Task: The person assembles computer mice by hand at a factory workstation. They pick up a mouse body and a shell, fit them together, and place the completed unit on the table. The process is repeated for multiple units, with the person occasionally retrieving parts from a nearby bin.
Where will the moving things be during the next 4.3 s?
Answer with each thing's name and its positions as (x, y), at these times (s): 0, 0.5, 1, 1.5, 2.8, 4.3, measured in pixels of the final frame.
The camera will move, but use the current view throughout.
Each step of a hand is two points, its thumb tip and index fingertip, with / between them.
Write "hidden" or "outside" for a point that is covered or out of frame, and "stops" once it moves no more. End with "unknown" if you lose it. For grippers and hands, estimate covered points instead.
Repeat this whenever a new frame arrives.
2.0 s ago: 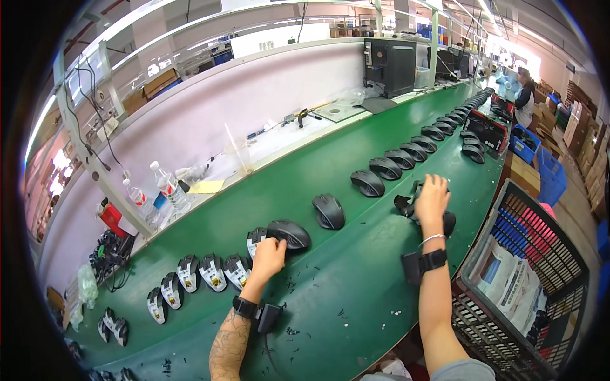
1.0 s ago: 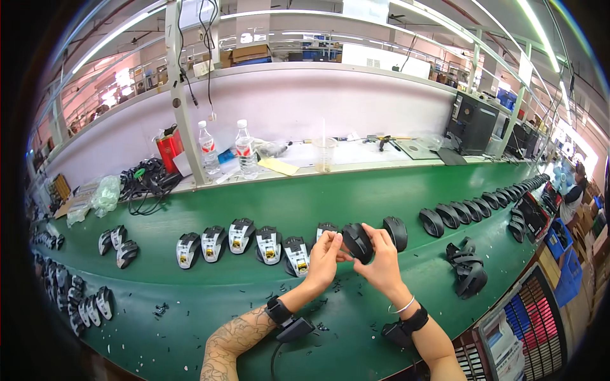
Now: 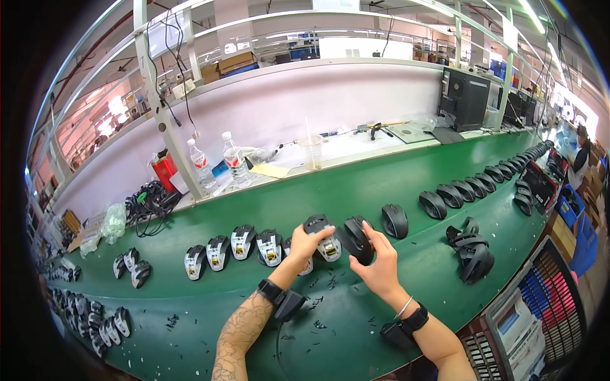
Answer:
black mouse top shell: (356, 240) (339, 253) (321, 250) (321, 252) (342, 245) hidden
open silver-black mouse body: (323, 238) (326, 252) (312, 253) (315, 257) (339, 248) hidden
black mouse top shell: hidden hidden hidden hidden (469, 231) (364, 250)
left hand: (330, 228)/(321, 223) (331, 250)/(324, 240) (322, 250)/(310, 237) (290, 232)/(310, 240) (334, 250)/(324, 254) (349, 240)/(353, 252)
right hand: (354, 256)/(362, 227) (334, 270)/(346, 244) (348, 252)/(341, 262) (352, 246)/(339, 257) (469, 239)/(469, 234) (369, 272)/(363, 234)

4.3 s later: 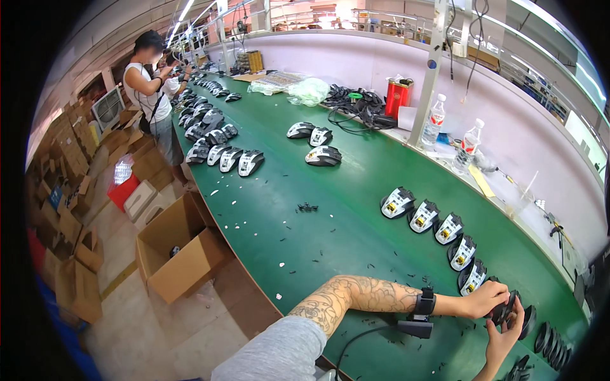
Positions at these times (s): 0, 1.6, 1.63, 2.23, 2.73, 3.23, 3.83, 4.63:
black mouse top shell: (505, 310) (494, 292) (493, 291) (482, 296) (481, 282) (479, 284) (479, 294) (484, 290)
open silver-black mouse body: hidden (479, 282) (480, 284) (489, 288) (487, 280) (482, 288) (489, 294) (489, 292)
left hand: (509, 294)/(500, 303) (469, 253)/(475, 266) (470, 254)/(475, 267) (474, 294)/(472, 274) (477, 284)/(475, 258) (469, 251)/(470, 265) (479, 291)/(460, 310) (468, 260)/(468, 242)
right hand: (488, 326)/(515, 299) (478, 301)/(498, 294) (477, 302)/(497, 294) (462, 303)/(487, 294) (483, 302)/(471, 306) (482, 301)/(479, 300) (479, 301)/(474, 297) (469, 298)/(481, 285)

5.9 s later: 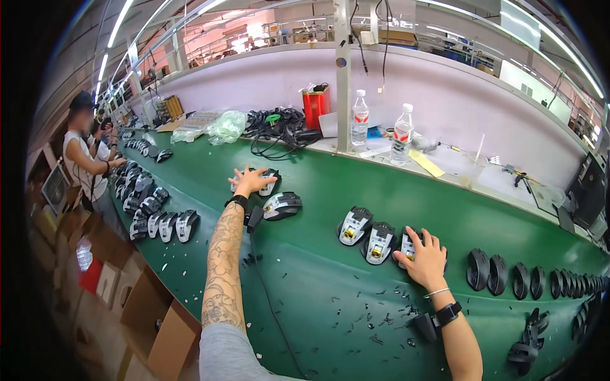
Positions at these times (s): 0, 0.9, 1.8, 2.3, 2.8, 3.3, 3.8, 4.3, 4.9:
pair of open mouse bodies: (264, 181) (256, 189) (259, 181) (261, 180) (264, 182) (255, 184) (159, 193) (171, 202) (171, 206)
left hand: (276, 180)/(264, 171) (266, 199)/(236, 166) (268, 197)/(252, 173) (277, 194)/(263, 175) (276, 197)/(260, 179) (265, 200)/(250, 183) (177, 204)/(159, 195) (185, 208)/(174, 199) (277, 257)/(275, 249)
right hand: (397, 255)/(412, 229) (403, 256)/(418, 231) (412, 259)/(424, 233) (417, 259)/(428, 233) (419, 260)/(430, 235) (421, 261)/(431, 235) (424, 262)/(435, 237) (426, 263)/(437, 238) (431, 264)/(442, 239)

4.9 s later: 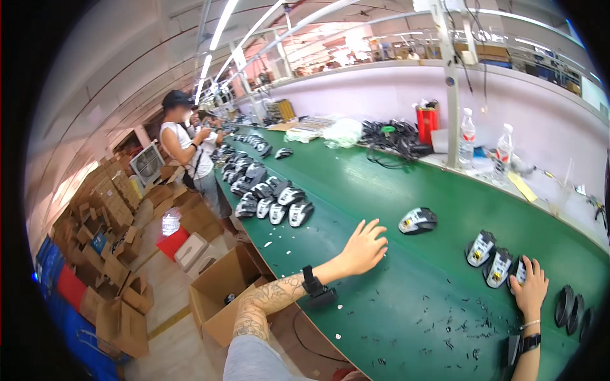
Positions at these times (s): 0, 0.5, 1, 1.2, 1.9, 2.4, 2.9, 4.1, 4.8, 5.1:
open silver-black mouse body: (519, 273) (519, 273) (500, 262) (480, 261) (453, 255) (463, 257) stops
open silver-black mouse body: (498, 268) (498, 268) (498, 268) (458, 250) (429, 240) (448, 255) (470, 272) stops
open silver-black mouse body: (480, 249) (480, 249) (462, 238) (443, 233) (410, 227) stops
open silver-black mouse body: (417, 221) (429, 220) (422, 221) (413, 220) (392, 219) stops
left hand: (383, 253)/(383, 244) (429, 235)/(434, 214) (472, 234)/(468, 214) (453, 232)/(448, 213) (449, 256)/(454, 233) (439, 265)/(449, 238) outside/(457, 377) outside stops
right hand: (513, 282)/(527, 258) (513, 280)/(527, 258) (492, 268)/(506, 248) (474, 265)/(490, 246) (457, 265)/(468, 241) unknown

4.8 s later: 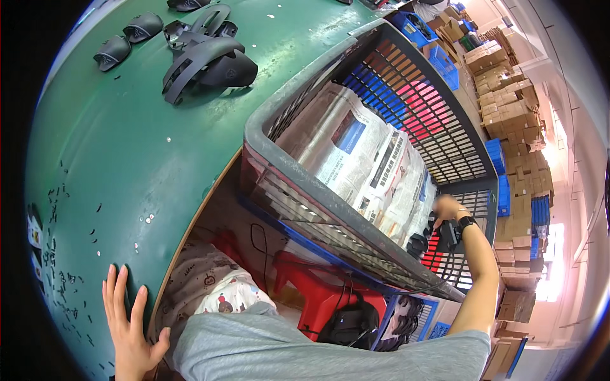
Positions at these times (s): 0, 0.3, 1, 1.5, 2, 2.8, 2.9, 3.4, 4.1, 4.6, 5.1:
bunch of black mouse shells: (423, 238) (419, 240) (419, 239) (429, 230) hidden hidden hidden hidden (475, 155) (106, 103) (88, 138)
left hand: (159, 330)/(139, 286) (160, 330)/(141, 286) (159, 330)/(142, 288) (156, 329)/(142, 288) (156, 329)/(142, 289) (167, 331)/(153, 290) (168, 330)/(153, 289) (173, 330)/(155, 289) unknown
right hand: (437, 229)/(441, 215) (427, 242)/(430, 228) (421, 258)/(420, 236) (435, 247)/(439, 233) (427, 261)/(429, 252) (423, 242)/(422, 237) (425, 240)/(424, 235) (436, 230)/(436, 223) (486, 162)/(485, 145) (148, 89)/(141, 68) (134, 117)/(99, 114)

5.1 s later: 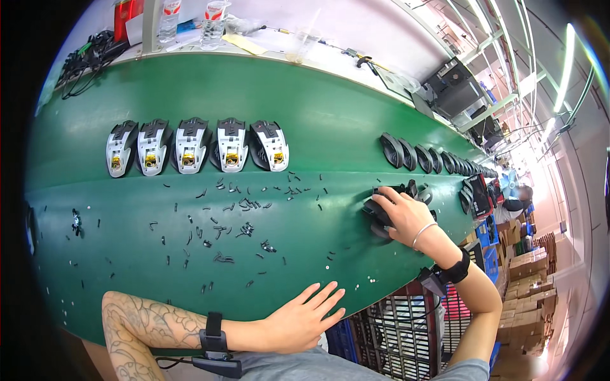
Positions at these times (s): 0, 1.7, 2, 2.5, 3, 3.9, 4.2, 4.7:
open silver-black mouse body: (270, 146) (270, 146) (270, 146) (270, 146) (299, 134) (265, 186) (250, 166) (267, 164)
black mouse top shell: hidden (297, 182) (298, 186) (316, 160) (330, 157) (277, 188) (257, 166) (273, 163)
left hand: (321, 334)/(341, 311) (286, 152)/(286, 165) (291, 153)/(290, 162) (269, 142)/(239, 116) (299, 146)/(289, 109) (280, 193)/(256, 163) (262, 167)/(240, 141) (280, 164)/(258, 139)
right hand: (395, 226)/(379, 198) (299, 211)/(304, 156) (300, 211)/(310, 157) (307, 178)/(319, 150) (319, 174)/(342, 143) (269, 215)/(288, 176) (285, 183)/(287, 172) (305, 177)/(300, 184)

